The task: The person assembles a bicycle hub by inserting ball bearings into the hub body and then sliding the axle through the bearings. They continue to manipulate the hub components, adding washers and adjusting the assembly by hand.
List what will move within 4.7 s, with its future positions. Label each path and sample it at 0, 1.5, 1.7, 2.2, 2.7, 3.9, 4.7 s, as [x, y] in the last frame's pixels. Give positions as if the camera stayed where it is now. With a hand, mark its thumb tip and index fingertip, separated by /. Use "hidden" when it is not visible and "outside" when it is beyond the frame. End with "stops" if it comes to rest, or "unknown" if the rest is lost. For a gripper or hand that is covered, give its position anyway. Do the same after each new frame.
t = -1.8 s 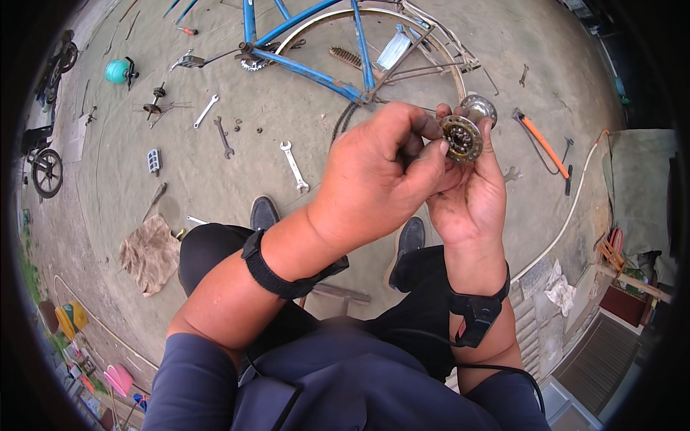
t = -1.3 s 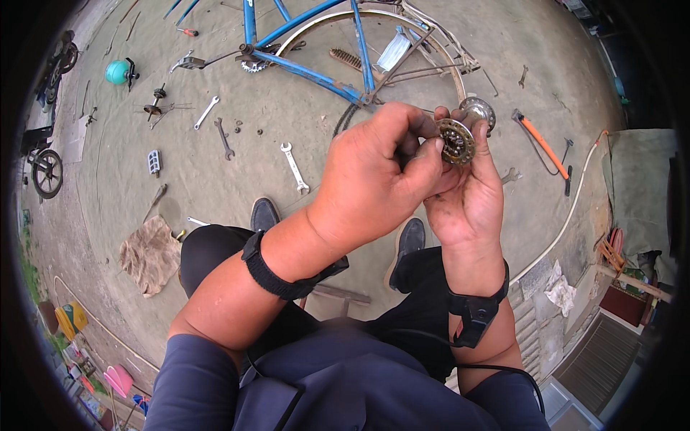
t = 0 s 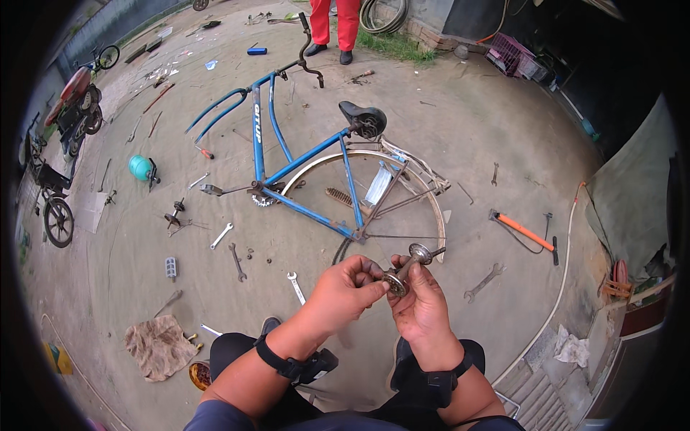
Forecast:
flanged metal bicycle hub shell: [406, 268] [401, 272] [399, 274] [413, 263] [440, 246] stops
threaded steel axle with cone: [408, 267] [402, 265] [383, 241] [338, 213] [361, 237] [387, 258] [385, 259]
left hand: [387, 285]/[380, 276] [373, 273]/[376, 274] [354, 260]/[358, 259] [303, 232]/[305, 223] [310, 244]/[314, 234] [342, 260]/[344, 253] [345, 261]/[347, 254]
right hand: [418, 265]/[403, 261] [414, 266]/[396, 260] [408, 272]/[394, 263] [428, 257]/[408, 253] [454, 242]/[438, 235] stops

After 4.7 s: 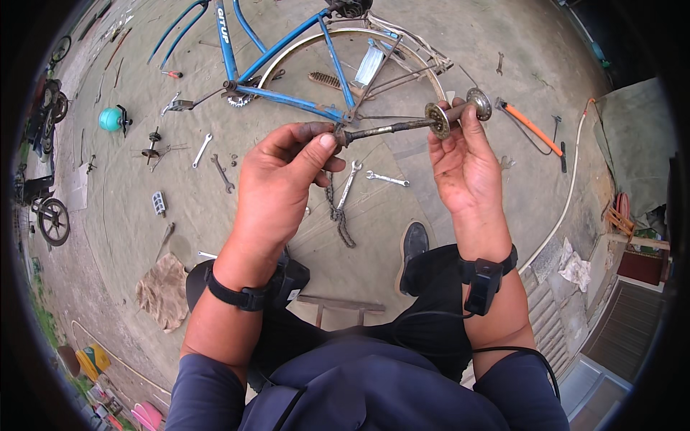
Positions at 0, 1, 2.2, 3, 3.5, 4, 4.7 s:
flanged metal bicycle hub shell: [457, 112] [427, 119] [420, 127] [417, 133] [416, 131] [422, 130] [417, 136]
threaded steel axle with cone: [384, 130] [408, 131] [418, 130] [411, 137] [414, 134] [423, 129] [417, 136]
left hand: [329, 136]/[332, 128] [362, 142]/[364, 148] [372, 155]/[377, 147] [384, 174]/[373, 156] [382, 164]/[378, 153] [379, 164]/[383, 167] [383, 173]/[377, 178]
right hand: [476, 113]/[457, 104] [446, 118]/[429, 109] [437, 126]/[418, 115] [432, 130]/[413, 125] [432, 128]/[412, 124] [436, 129]/[420, 119] [422, 139]/[404, 129]

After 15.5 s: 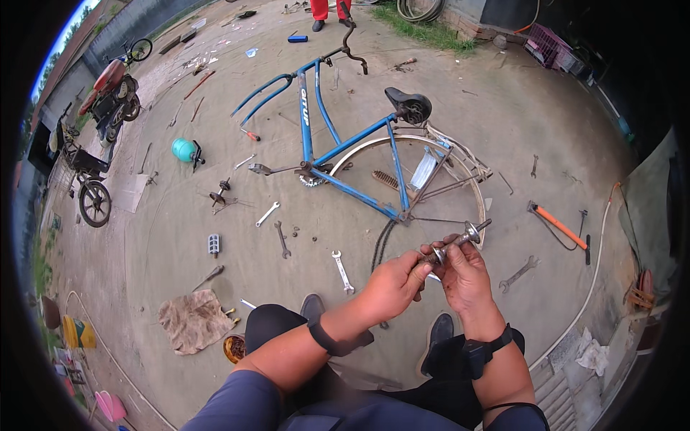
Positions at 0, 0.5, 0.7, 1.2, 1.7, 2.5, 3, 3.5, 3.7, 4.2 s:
flanged metal bicycle hub shell: [455, 244] [460, 242] [463, 241] [476, 233] [478, 230] [472, 236] [469, 243] [449, 246] stops
threaded steel axle with cone: [455, 244] [459, 242] [459, 242] [474, 235] [477, 232] [466, 238] [459, 246] [448, 246] stops
left hand: [429, 265]/[423, 268] [434, 269]/[433, 250] [439, 267]/[434, 255] [391, 229]/[394, 233] [344, 226]/[357, 234] [425, 257]/[438, 285] [424, 255]/[443, 284] [425, 275]/[415, 260] [423, 269]/[419, 272] [427, 270]/[421, 269]
right hand: [452, 246]/[446, 241] [462, 245]/[453, 237] [467, 244]/[456, 234] [482, 235]/[468, 227] [485, 233]/[471, 225] [478, 239]/[464, 231] [476, 245]/[462, 236] [453, 248]/[443, 241] stops

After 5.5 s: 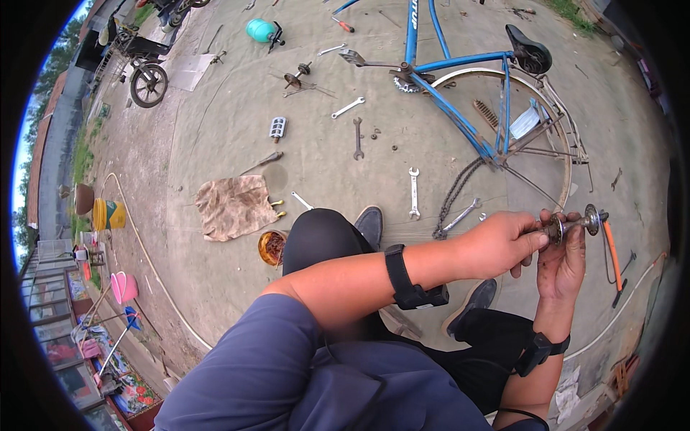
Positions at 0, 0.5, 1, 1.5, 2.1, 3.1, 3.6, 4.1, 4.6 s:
flanged metal bicycle hub shell: [574, 224] [574, 224] [573, 223] [567, 222] [562, 226] [551, 236] [564, 235] [563, 226] [565, 225]
threaded steel axle with cone: [574, 224] [574, 224] [573, 223] [568, 223] [562, 225] [552, 236] [566, 234] [564, 228] [565, 226]
left hand: [546, 232]/[532, 239] [545, 235]/[535, 240] [543, 228]/[533, 246] [535, 227]/[527, 251] [530, 228]/[524, 235] [518, 220]/[525, 237] [528, 236]/[528, 228] [524, 221]/[528, 251] [531, 229]/[525, 249]
right hand: [578, 231]/[568, 213] [577, 231]/[567, 214] [577, 229]/[567, 213] [570, 226]/[561, 211] [561, 227]/[553, 215] [540, 243]/[544, 229] [560, 235]/[555, 223] [567, 229]/[556, 216] [568, 229]/[557, 216]

